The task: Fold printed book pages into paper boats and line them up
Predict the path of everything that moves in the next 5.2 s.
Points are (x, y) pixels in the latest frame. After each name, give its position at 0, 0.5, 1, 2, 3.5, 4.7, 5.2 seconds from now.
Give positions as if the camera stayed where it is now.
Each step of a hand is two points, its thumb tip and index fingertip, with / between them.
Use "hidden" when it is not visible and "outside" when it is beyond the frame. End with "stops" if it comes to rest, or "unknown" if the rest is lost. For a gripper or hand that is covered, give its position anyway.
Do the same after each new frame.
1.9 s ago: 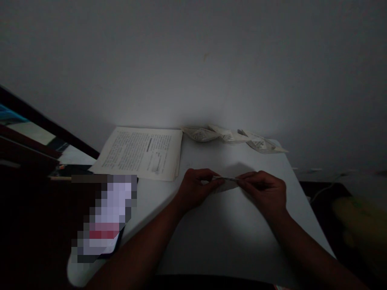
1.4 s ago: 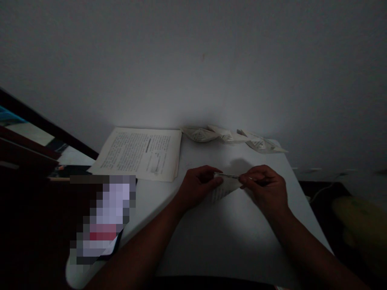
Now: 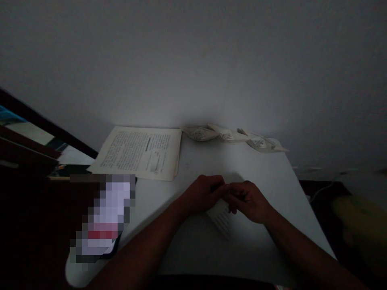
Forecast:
folded printed book page: (221, 213) (214, 188) (224, 181) (239, 181) (227, 191) stops
left hand: (230, 189)/(222, 197) (210, 165)/(205, 178) (211, 163)/(208, 176) (232, 191)/(223, 190) (229, 186)/(226, 193) (228, 184)/(221, 190) (222, 177)/(226, 176)
right hand: (223, 198)/(228, 207) (220, 197)/(225, 207) (241, 177)/(236, 174) (227, 195)/(232, 199) (229, 196)/(235, 201) (230, 193)/(231, 197) (229, 195)/(233, 199)

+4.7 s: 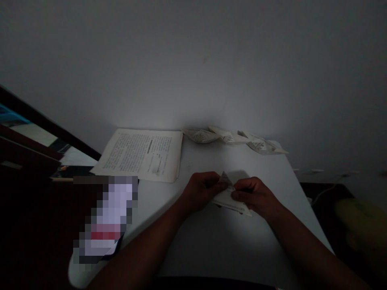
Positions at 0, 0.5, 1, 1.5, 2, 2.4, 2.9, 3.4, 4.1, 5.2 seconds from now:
folded printed book page: (229, 197) (228, 195) (226, 198) (224, 200) (228, 190) (232, 187) (232, 186) (231, 182) (230, 178) (229, 175)
left hand: (229, 186)/(222, 192) (224, 179)/(227, 178) (222, 179)/(223, 176) (218, 177)/(221, 175) (224, 178)/(224, 186) (226, 182)/(219, 198) (229, 185)/(221, 200) (227, 183)/(224, 199) (227, 180)/(220, 195) (234, 192)/(233, 207)
right hand: (231, 195)/(233, 199) (230, 196)/(235, 200) (228, 201)/(234, 204) (228, 203)/(237, 206) (231, 190)/(236, 197) (234, 190)/(237, 194) (235, 190)/(237, 193) (232, 189)/(234, 193) (232, 183)/(235, 188) (232, 182)/(233, 188)

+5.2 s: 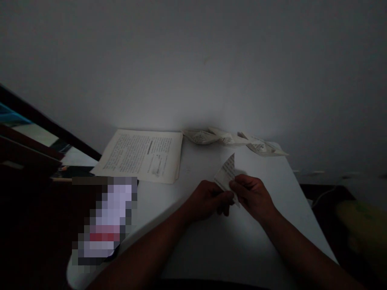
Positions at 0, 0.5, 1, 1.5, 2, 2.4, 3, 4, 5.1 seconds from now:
folded printed book page: (228, 176) (229, 174) (231, 172) (231, 172) (230, 172) (230, 173) (230, 175) (227, 186) (224, 200)
left hand: (233, 194)/(232, 208) (235, 200)/(231, 208) (234, 202)/(231, 203) (233, 199)/(233, 200) (229, 196)/(231, 200) (229, 195)/(230, 196) (228, 186)/(224, 194) (220, 176)/(216, 183) (228, 189)/(218, 180)
right hand: (231, 183)/(233, 190) (232, 181)/(234, 187) (233, 179)/(239, 187) (234, 178)/(237, 185) (232, 180)/(237, 191) (233, 181)/(237, 187) (233, 183)/(234, 188) (231, 190)/(234, 194) (226, 200)/(237, 205)

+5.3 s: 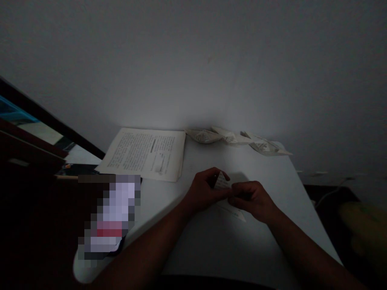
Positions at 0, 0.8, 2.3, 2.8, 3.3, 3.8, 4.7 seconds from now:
folded printed book page: (227, 198) (228, 198) (224, 191) (214, 179) (216, 175) (219, 172) (223, 173)
left hand: (236, 195)/(227, 183) (226, 179)/(231, 177) (221, 176)/(220, 185) (204, 161)/(201, 175) (209, 162)/(213, 168) (210, 164)/(219, 164) (218, 167)/(221, 169)
right hand: (228, 201)/(236, 204) (227, 196)/(240, 202) (228, 191)/(225, 189) (229, 192)/(225, 183) (228, 188)/(229, 178) (234, 185)/(232, 176) (242, 176)/(237, 188)

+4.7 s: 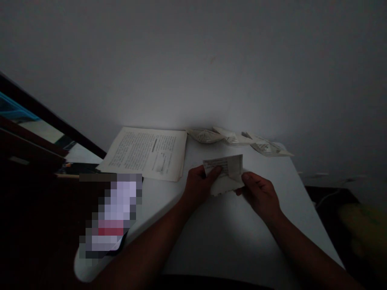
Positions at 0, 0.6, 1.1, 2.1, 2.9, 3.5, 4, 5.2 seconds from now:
folded printed book page: (225, 173) (224, 179) (228, 180) (222, 178) (226, 187) (232, 180) (228, 175) (224, 182)
left hand: (220, 167)/(222, 170) (221, 168)/(223, 176) (224, 169)/(225, 179) (209, 163)/(211, 167) (219, 171)/(214, 163) (235, 209)/(233, 184) (228, 187)/(225, 181) (218, 179)/(213, 182)
right hand: (244, 176)/(239, 188) (234, 188)/(235, 196) (239, 193)/(238, 198) (236, 189)/(240, 200) (238, 179)/(238, 174) (244, 175)/(242, 173) (242, 185)/(235, 175) (235, 184)/(231, 183)

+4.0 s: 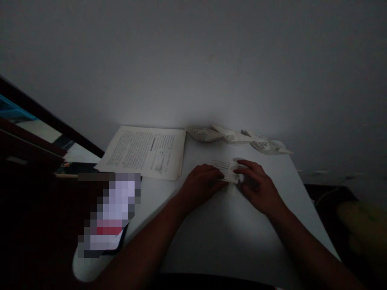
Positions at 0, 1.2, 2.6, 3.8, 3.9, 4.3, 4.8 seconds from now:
folded printed book page: (227, 174) (224, 180) (227, 192) (227, 201) (226, 196) (225, 189) (226, 191)
left hand: (227, 186)/(225, 180) (217, 177)/(212, 180) (218, 180)/(216, 180) (226, 178)/(224, 180) (223, 174)/(222, 177) (218, 168)/(218, 170) (219, 169)/(220, 173)
right hand: (241, 183)/(234, 173) (234, 182)/(231, 182) (232, 178)/(234, 183) (232, 184)/(236, 182) (234, 182)/(237, 178) (239, 179)/(241, 177) (241, 180)/(245, 185)

